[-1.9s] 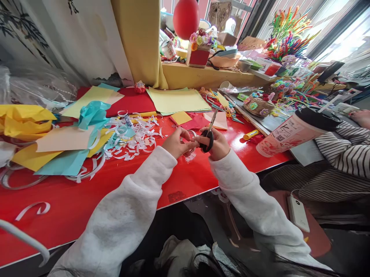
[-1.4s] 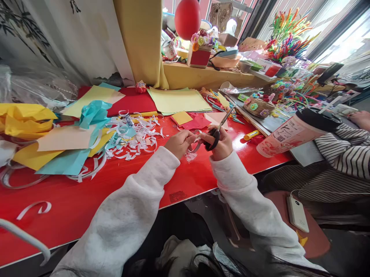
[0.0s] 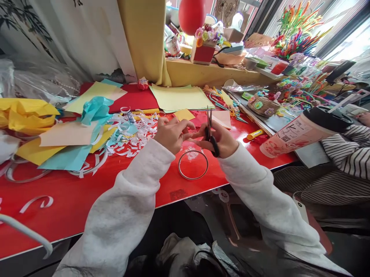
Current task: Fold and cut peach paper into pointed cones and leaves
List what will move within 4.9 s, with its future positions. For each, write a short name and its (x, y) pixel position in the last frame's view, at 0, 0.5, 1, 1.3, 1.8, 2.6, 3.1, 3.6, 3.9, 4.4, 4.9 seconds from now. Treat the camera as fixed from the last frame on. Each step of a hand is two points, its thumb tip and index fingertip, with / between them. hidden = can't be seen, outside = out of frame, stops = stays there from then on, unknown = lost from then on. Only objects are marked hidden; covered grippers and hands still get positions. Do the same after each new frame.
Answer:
black-handled scissors: (209, 134) (213, 130) (210, 151) (199, 159) (197, 157) (198, 160) (206, 158) (198, 156) stops
thin roll of white tape: (193, 165) (193, 165) (193, 165) (193, 165) (193, 165) (185, 169) (191, 167) stops
folded peach paper cone: (186, 131) (179, 118) (171, 117) (172, 116) (175, 117) (173, 119) (171, 114) (172, 114) (172, 115) (174, 117) (173, 119)
left hand: (191, 134)/(195, 130) (189, 119)/(180, 119) (185, 117)/(180, 119) (186, 118)/(179, 118) (189, 121)/(181, 121) (185, 120)/(178, 121) (185, 119)/(178, 117) (187, 118)/(179, 119) (186, 119)/(179, 119) (187, 122)/(181, 125) (188, 122)/(180, 126)
right hand: (198, 147)/(205, 132) (196, 138)/(203, 128) (207, 155)/(195, 153) (192, 163)/(190, 168) (187, 157)/(186, 160) (188, 167)/(186, 163) (206, 164)/(191, 166) (190, 158)/(194, 170) (188, 155)/(192, 168) (187, 157)/(186, 162) (186, 158)/(185, 162)

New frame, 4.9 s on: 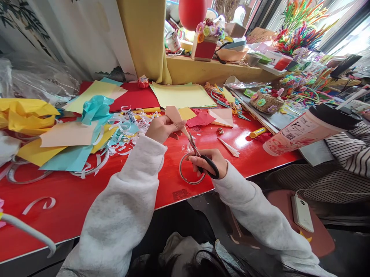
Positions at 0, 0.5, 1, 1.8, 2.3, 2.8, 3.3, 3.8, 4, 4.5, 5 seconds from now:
black-handled scissors: (198, 155) (199, 155) (200, 155) (199, 155) (198, 155) (197, 154) (207, 146) (203, 137) (205, 132) (208, 135) (198, 147)
thin roll of white tape: (193, 168) (192, 168) (193, 168) (192, 168) (192, 169) (192, 169) (199, 152) (191, 141) (187, 141) (186, 139) (173, 142)
folded peach paper cone: (175, 118) (175, 118) (176, 118) (176, 118) (172, 117) (171, 119) (132, 105) (155, 118) (161, 117) (150, 184) (150, 184)
left hand: (190, 121)/(182, 125) (189, 121)/(182, 124) (190, 122)/(183, 125) (190, 123)/(183, 125) (186, 123)/(180, 124) (184, 123)/(178, 124) (138, 107)/(134, 109) (155, 126)/(158, 111) (157, 129)/(162, 107) (161, 125)/(164, 117) (180, 141)/(180, 132)
right hand: (189, 157)/(187, 161) (188, 156)/(188, 162) (189, 156)/(187, 162) (187, 158)/(189, 161) (186, 160)/(188, 160) (186, 157)/(187, 159) (196, 151)/(194, 147) (193, 147)/(193, 131) (204, 134)/(202, 115) (208, 139)/(203, 122) (193, 152)/(189, 132)

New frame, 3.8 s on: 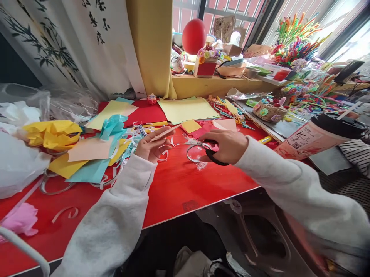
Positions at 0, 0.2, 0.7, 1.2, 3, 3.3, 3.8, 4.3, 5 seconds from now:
black-handled scissors: (209, 149) (211, 145) (214, 148) (205, 159) (245, 146) (224, 149) (206, 135) (206, 127) (204, 129)
thin roll of white tape: (198, 153) (195, 154) (194, 152) (182, 154) (116, 121) (152, 139) (182, 136) (180, 127) (181, 131)
folded peach paper cone: (165, 133) (170, 133) (163, 194) stops
left hand: (166, 141)/(168, 128) (167, 144)/(171, 125) (171, 140)/(173, 132) (188, 153)/(188, 145) (131, 123)/(124, 114) (164, 137)/(161, 121) (167, 140)/(167, 113) (164, 137)/(166, 122) (140, 139)/(146, 132)
right hand: (201, 159)/(200, 144) (210, 146)/(207, 130) (213, 151)/(209, 136) (200, 164)/(196, 145) (239, 150)/(243, 130) (207, 159)/(212, 140) (191, 137)/(195, 126) (193, 127)/(199, 120) (192, 131)/(196, 124)

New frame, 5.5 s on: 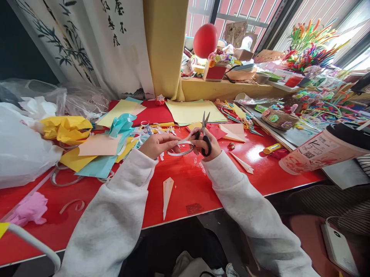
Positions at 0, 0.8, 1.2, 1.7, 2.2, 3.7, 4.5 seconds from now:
black-handled scissors: (204, 136) (206, 137) (209, 135) (194, 158) (195, 155) (195, 153) (224, 165)
thin roll of white tape: (181, 148) (182, 141) (178, 149) (169, 142) (173, 145) (184, 157) (186, 156)
left hand: (180, 144)/(183, 143) (186, 147)/(186, 143) (180, 137)/(180, 150) (175, 134)/(174, 140) (184, 139)/(181, 144) (184, 143)/(183, 143) (152, 138)/(154, 136)
right hand: (192, 143)/(193, 133) (192, 141)/(197, 129) (197, 138)/(201, 129) (183, 163)/(181, 154) (184, 160)/(184, 156) (200, 154)/(193, 141) (220, 169)/(224, 153)

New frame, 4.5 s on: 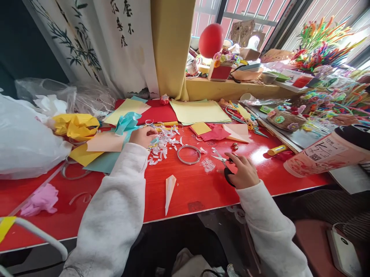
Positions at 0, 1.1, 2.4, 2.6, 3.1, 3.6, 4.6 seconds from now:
black-handled scissors: (226, 165) (234, 169) stops
left hand: (156, 137)/(157, 134) (148, 140)/(148, 139) stops
right hand: (222, 169)/(226, 153) (225, 171)/(231, 159) stops

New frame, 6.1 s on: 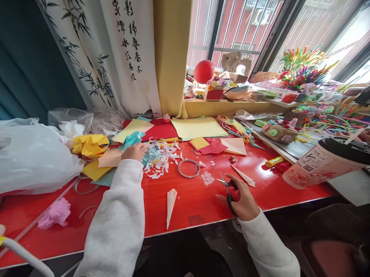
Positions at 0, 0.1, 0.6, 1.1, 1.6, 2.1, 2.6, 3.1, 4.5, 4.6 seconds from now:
black-handled scissors: (229, 189) (237, 193) (247, 188) (257, 183) (267, 178) stops
folded peach paper cone: (171, 205) (171, 205) (172, 193) (168, 177) (183, 153) (179, 157) (181, 160) (185, 153) (186, 149) (185, 149)
left hand: (145, 146)/(146, 147) (143, 143)/(143, 145) (175, 191)/(165, 190) (175, 179)/(174, 179) (191, 151)/(184, 150) (177, 148)/(178, 148) (178, 150)/(179, 147) (180, 152)/(177, 147) (185, 157)/(187, 155) (185, 157)/(186, 155)
right hand: (221, 194)/(227, 174) (230, 198)/(236, 177) unknown

